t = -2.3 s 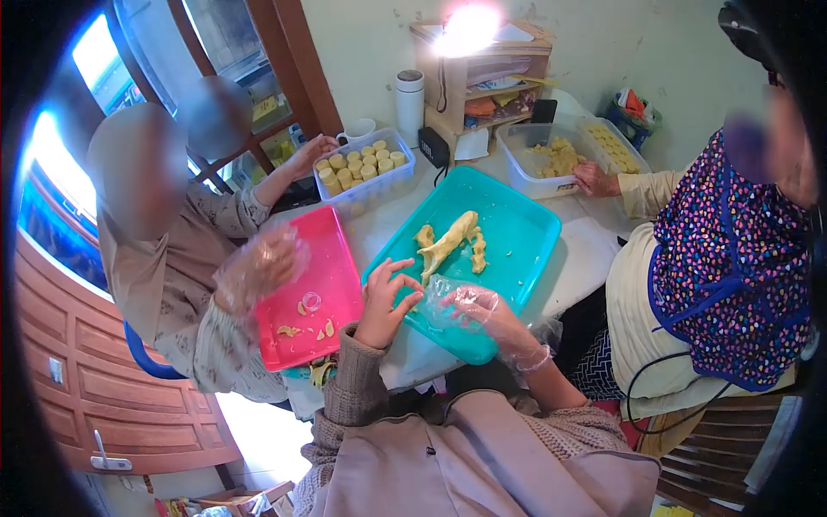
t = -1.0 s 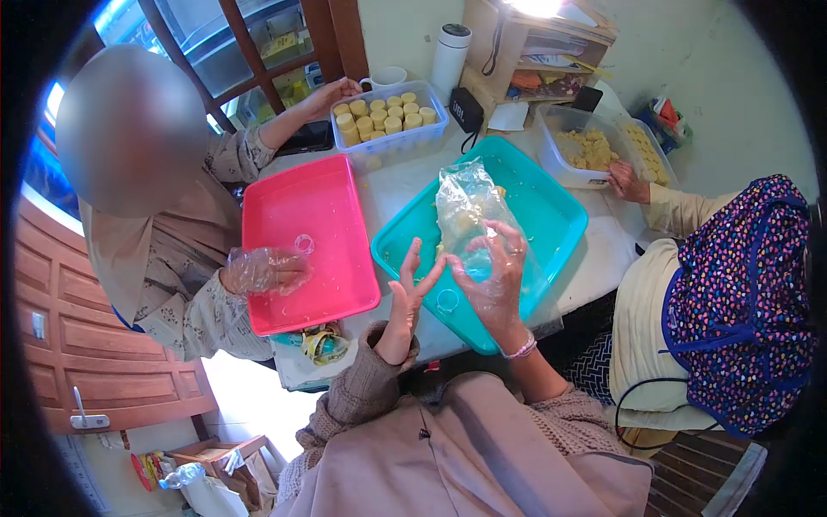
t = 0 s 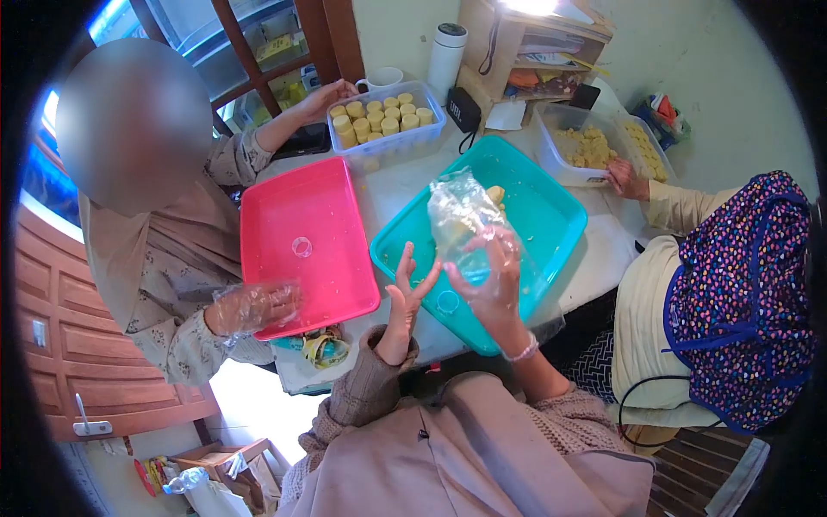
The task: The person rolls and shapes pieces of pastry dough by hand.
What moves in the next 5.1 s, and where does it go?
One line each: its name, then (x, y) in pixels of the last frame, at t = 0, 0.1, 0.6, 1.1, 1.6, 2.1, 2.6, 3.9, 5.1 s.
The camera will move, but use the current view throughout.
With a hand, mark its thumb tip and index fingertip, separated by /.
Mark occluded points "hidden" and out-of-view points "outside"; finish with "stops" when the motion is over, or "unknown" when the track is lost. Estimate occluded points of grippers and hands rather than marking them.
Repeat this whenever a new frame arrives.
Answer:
yellow pastry dough: (476, 215) (476, 215) (476, 215) (476, 215) (476, 215) (445, 238) (424, 240) (444, 263) (434, 235)
clear plastic bag: (465, 220) (458, 221) (480, 219) (473, 239) (545, 205) (485, 205) (445, 210) (458, 229) (473, 176)
left hand: (386, 289)/(442, 264) (383, 287)/(441, 264) (457, 313)/(466, 281) (434, 309)/(454, 285) (433, 325)/(410, 293) (441, 316)/(408, 281) (440, 315)/(404, 278) (438, 312)/(404, 273) (438, 306)/(382, 274)
right hand: (452, 264)/(470, 248) (448, 267)/(465, 251) (481, 254)/(481, 235) (469, 282)/(465, 262) (530, 210)/(538, 190) (476, 213)/(469, 204) (431, 235)/(427, 206) (463, 264)/(431, 243) (452, 177)/(442, 169)

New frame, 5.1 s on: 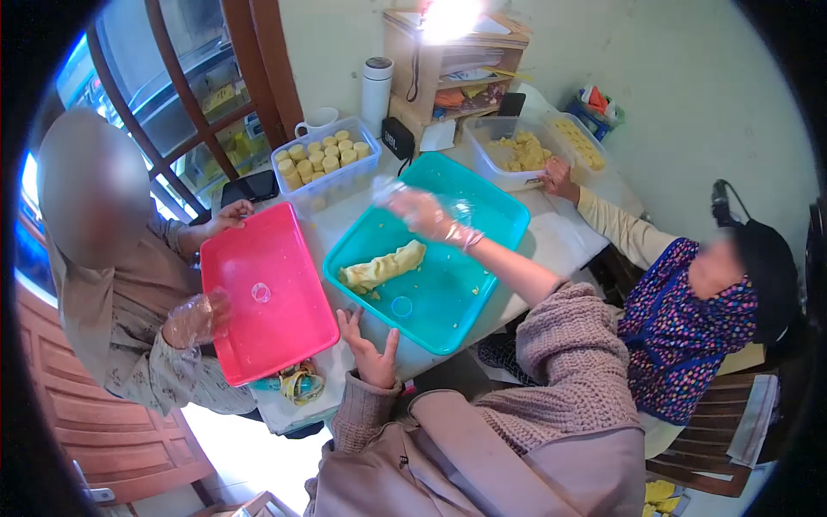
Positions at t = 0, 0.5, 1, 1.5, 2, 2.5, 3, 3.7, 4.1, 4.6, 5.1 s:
yellow pastry dough: (382, 268) (355, 275) (338, 268) (364, 289) (345, 281) (355, 280) stops
clear plastic bag: (411, 207) (381, 269) (365, 278) (357, 261) (365, 275) (391, 237) (400, 251) (402, 250) (421, 250) (425, 251) (432, 242)
left hand: (396, 332)/(340, 311) (384, 332)/(332, 312) (377, 329)/(325, 312) (371, 330)/(321, 318) (382, 337)/(333, 319) (398, 352)/(388, 335) (411, 314)/(387, 286) (405, 281)/(388, 255) (411, 277)/(394, 240) (407, 268)/(398, 232) (399, 358)/(400, 318)
right hand: (391, 211)/(381, 204) (385, 288)/(360, 265) (350, 291)/(331, 276) (361, 291)/(332, 284) (353, 290)/(334, 284) (371, 255)/(364, 242) (389, 247)/(389, 226) (398, 251)/(394, 229) (402, 276)/(404, 242) (405, 303)/(403, 257) (444, 279)/(442, 281)

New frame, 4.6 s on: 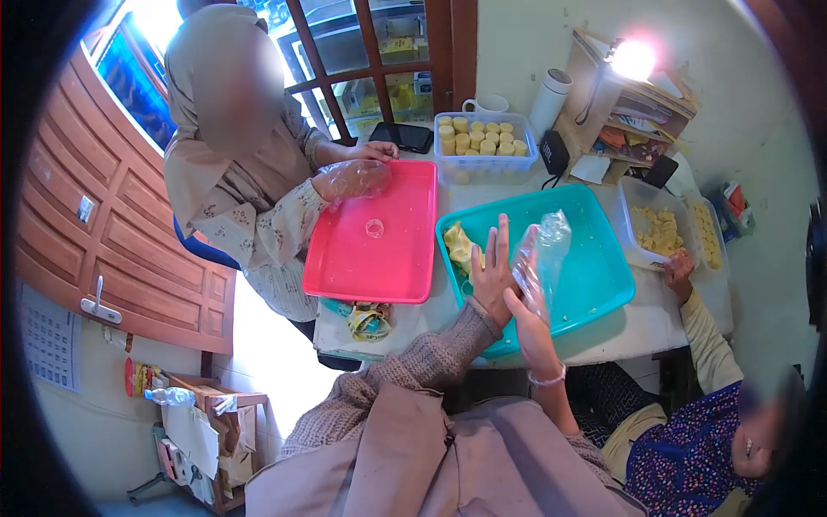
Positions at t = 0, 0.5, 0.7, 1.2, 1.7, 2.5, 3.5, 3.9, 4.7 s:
clear plastic bag: (545, 258) (553, 257) (541, 253) (525, 266) (537, 268) (571, 289) stops
left hand: (522, 265)/(530, 229) (480, 336)/(497, 305) (401, 304)/(468, 308) (408, 311)/(484, 323) (404, 307)/(478, 315) (408, 307)/(479, 312) (444, 338)/(496, 298) (412, 308)/(464, 279) (466, 363)/(486, 355)
right hand: (510, 292)/(525, 252) (548, 293)/(545, 295) (513, 302)/(515, 291) (484, 316)/(499, 300) (524, 311)/(526, 306) (556, 343)/(568, 350) (494, 314)/(509, 301) (505, 302)/(518, 284) (542, 322)/(546, 312)

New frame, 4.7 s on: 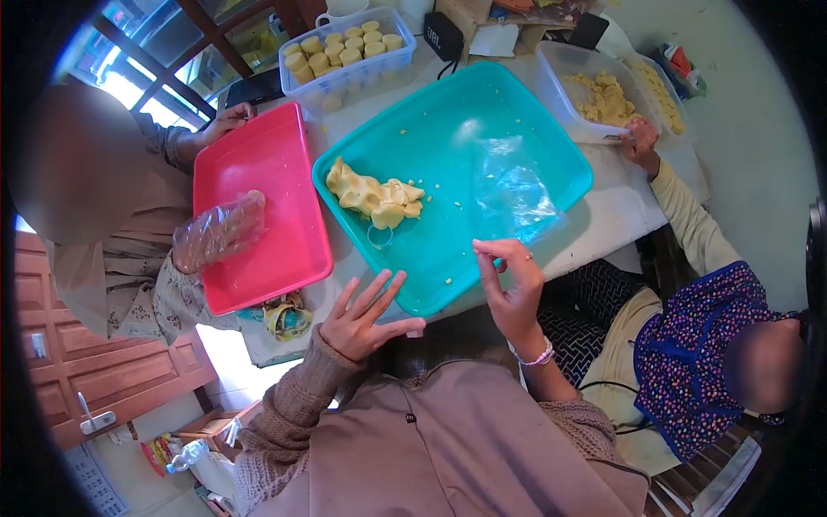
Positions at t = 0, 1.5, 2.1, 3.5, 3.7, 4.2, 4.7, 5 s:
small clear ring cutter: (380, 234) (380, 234) (381, 233) (419, 236) (423, 230) (414, 244) (406, 243) (417, 228)
left hand: (405, 330)/(423, 315) (378, 296)/(371, 271) (342, 255)/(308, 223) (329, 278)/(339, 224) (328, 282)/(339, 223) (326, 284)/(341, 226) (312, 281)/(392, 244) (324, 279)/(403, 245)
right hand: (479, 258)/(479, 244) (461, 302)/(450, 281) (400, 255)/(398, 246) (424, 251)/(429, 225) (427, 246)/(432, 219) (421, 256)/(421, 228) (412, 257)/(412, 228) (420, 242)/(425, 216)

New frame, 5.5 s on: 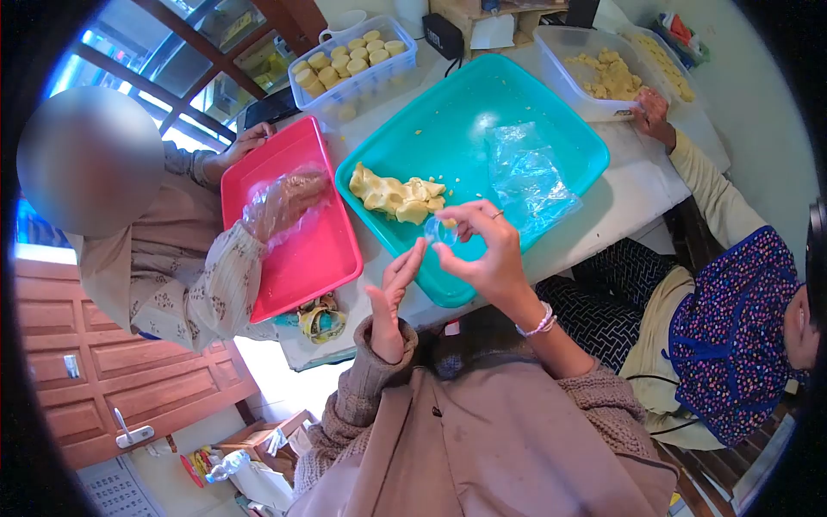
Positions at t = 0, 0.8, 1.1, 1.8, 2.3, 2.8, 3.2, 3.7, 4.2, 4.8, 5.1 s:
left hand: (364, 293)/(420, 249) (432, 294)/(419, 263) (376, 265)/(370, 242) (298, 318)/(296, 298) (329, 295)/(337, 276) (393, 259)/(412, 228) (393, 253)/(463, 241) (334, 252)/(410, 220) (365, 242)/(424, 211) (389, 247)/(429, 226) (370, 232)/(414, 200)
right hand: (442, 247)/(441, 216) (421, 224)/(427, 203) (314, 266)/(310, 238) (285, 342)/(271, 314) (257, 321)/(239, 285) (406, 264)/(400, 213) (432, 217)/(432, 175) (433, 232)/(423, 197) (439, 223)/(449, 215) (392, 312)/(370, 287) (427, 235)/(416, 199)

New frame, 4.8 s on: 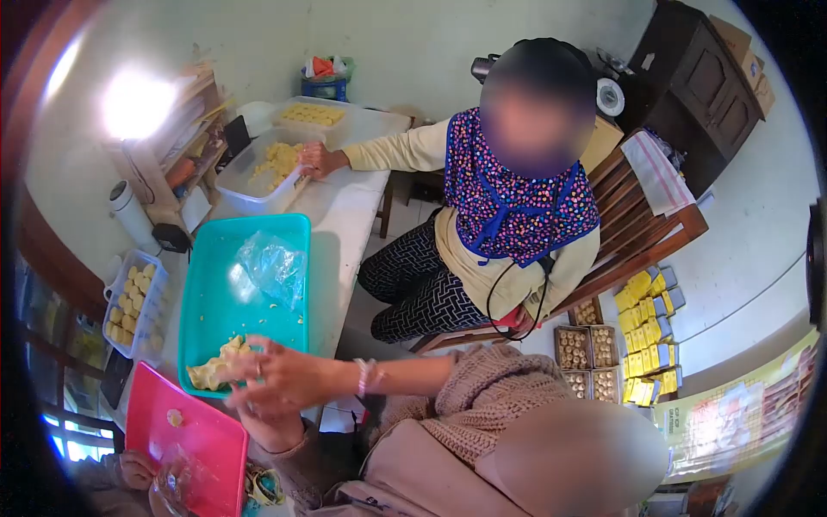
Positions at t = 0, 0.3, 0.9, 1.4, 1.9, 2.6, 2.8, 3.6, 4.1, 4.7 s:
left hand: (233, 386)/(243, 357) (213, 385)/(220, 349) (201, 403)/(230, 352) (218, 460)/(223, 417) (265, 441)/(236, 432) (227, 428)/(230, 394) (241, 470)/(225, 453) (253, 452)/(235, 443) (254, 453)/(237, 445) (263, 515)/outside
right hand: (261, 413)/(232, 406) (243, 360)/(220, 346) (227, 350)/(202, 327) (249, 334)/(230, 324) (242, 379)/(218, 363) (251, 300)/(253, 299) (267, 264)/(267, 254) (262, 351)/(238, 336) (259, 359)/(236, 340) (253, 345)/(225, 333)

